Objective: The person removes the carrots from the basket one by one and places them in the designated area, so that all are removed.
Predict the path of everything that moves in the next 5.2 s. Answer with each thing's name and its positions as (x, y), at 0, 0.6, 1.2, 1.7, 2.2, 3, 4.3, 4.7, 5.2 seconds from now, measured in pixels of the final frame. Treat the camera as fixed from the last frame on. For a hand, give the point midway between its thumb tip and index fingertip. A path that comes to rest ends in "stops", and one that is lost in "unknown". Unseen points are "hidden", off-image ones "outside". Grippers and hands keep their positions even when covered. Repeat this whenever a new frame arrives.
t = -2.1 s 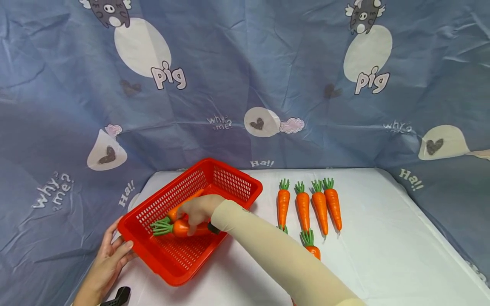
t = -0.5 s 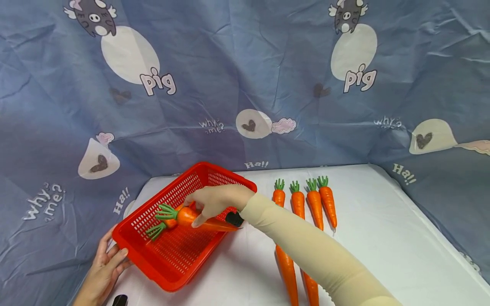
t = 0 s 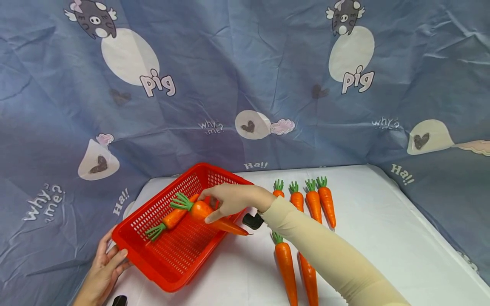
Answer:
orange toy carrot: (212, 218) (225, 216) (240, 215) (253, 214) (266, 219) (281, 222) (315, 241) (322, 247) (328, 254)
right hand: (197, 212) (212, 208) (227, 203) (241, 202) (254, 204) (272, 206) (306, 222) (312, 227) (319, 235)

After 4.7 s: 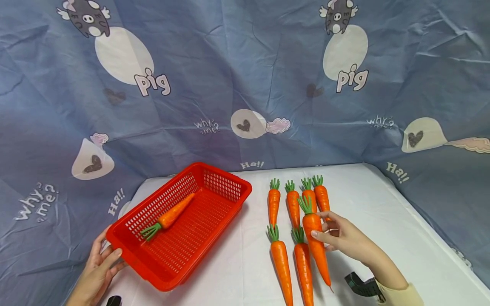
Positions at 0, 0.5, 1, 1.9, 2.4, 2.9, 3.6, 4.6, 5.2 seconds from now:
orange toy carrot: (317, 245) (324, 253) (331, 263) (336, 275) (334, 278) (333, 276) (326, 270) (323, 269) (317, 272)
right hand: (308, 225) (315, 233) (320, 244) (324, 258) (322, 262) (321, 258) (316, 251) (319, 246) (311, 228)

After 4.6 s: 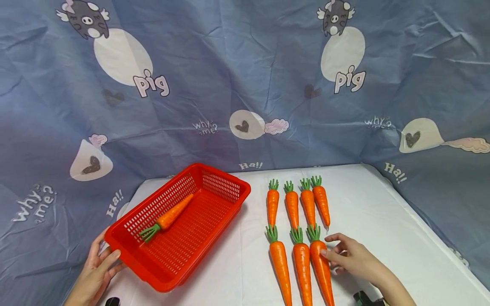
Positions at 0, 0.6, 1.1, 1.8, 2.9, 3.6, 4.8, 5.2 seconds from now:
orange toy carrot: (322, 269) (308, 262) stops
right hand: (318, 247) (310, 228) (285, 225) (260, 218) (225, 205) (201, 202) (169, 211) (165, 214)

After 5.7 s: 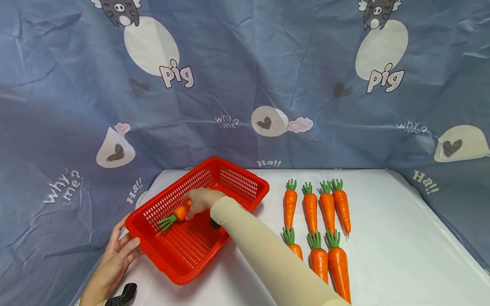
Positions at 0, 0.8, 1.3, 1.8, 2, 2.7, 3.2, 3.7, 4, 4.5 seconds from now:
orange toy carrot: (185, 209) (186, 216) (186, 224) (186, 228) (187, 230) (186, 233) (187, 234) (185, 226) (189, 219) (190, 213)
right hand: (179, 210) (181, 215) (182, 222) (181, 228) (181, 229) (180, 232) (179, 233) (177, 224) (179, 216) (181, 209)

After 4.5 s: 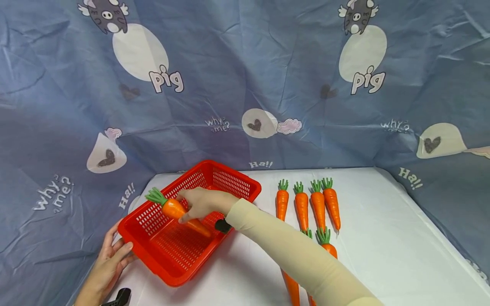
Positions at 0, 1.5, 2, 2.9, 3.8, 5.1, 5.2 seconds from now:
orange toy carrot: (182, 215) (209, 202) (229, 199) (263, 202) (291, 211) (331, 234) (333, 237)
right hand: (174, 212) (202, 197) (221, 193) (256, 195) (285, 202) (326, 224) (328, 226)

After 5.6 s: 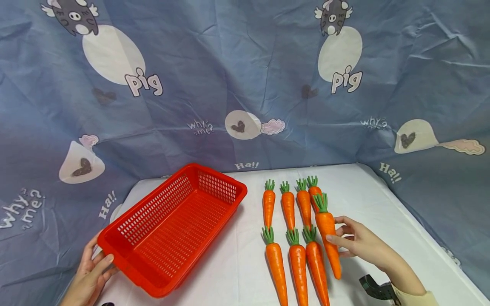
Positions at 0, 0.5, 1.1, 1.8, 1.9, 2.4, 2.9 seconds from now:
orange toy carrot: (329, 239) (337, 251) (344, 267) (341, 274) (341, 274) (338, 270) (337, 269)
right hand: (324, 230) (332, 240) (337, 258) (335, 264) (334, 264) (332, 258) (332, 256)

